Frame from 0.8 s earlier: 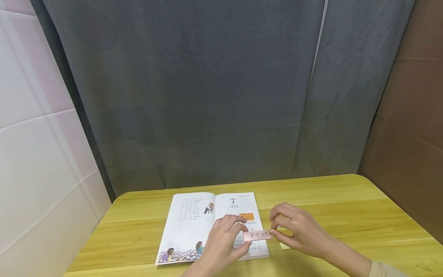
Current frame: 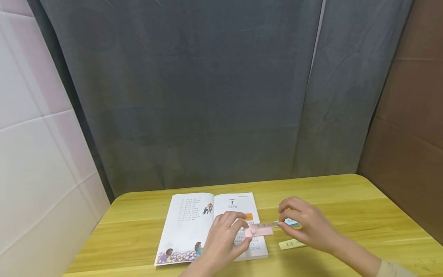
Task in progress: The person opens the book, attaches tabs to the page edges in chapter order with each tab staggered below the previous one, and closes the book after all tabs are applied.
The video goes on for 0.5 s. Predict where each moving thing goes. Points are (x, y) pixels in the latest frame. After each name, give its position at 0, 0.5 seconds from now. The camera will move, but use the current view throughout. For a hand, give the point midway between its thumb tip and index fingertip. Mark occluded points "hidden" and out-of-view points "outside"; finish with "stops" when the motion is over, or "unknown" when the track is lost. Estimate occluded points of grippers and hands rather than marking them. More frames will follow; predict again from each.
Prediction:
pink tab with handwriting: (265, 225) (280, 219)
left hand: (238, 232) (244, 223)
right hand: (269, 223) (283, 219)

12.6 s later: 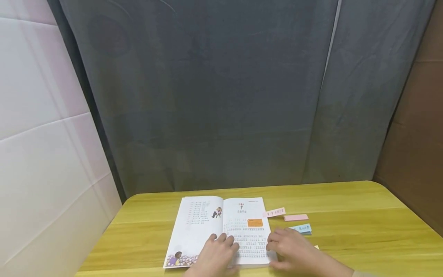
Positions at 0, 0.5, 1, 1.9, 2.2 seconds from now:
pink tab with handwriting: (274, 212) (274, 212) (274, 212) (270, 220) (262, 210)
left hand: (227, 258) (223, 256) (221, 255) (217, 248) (217, 237)

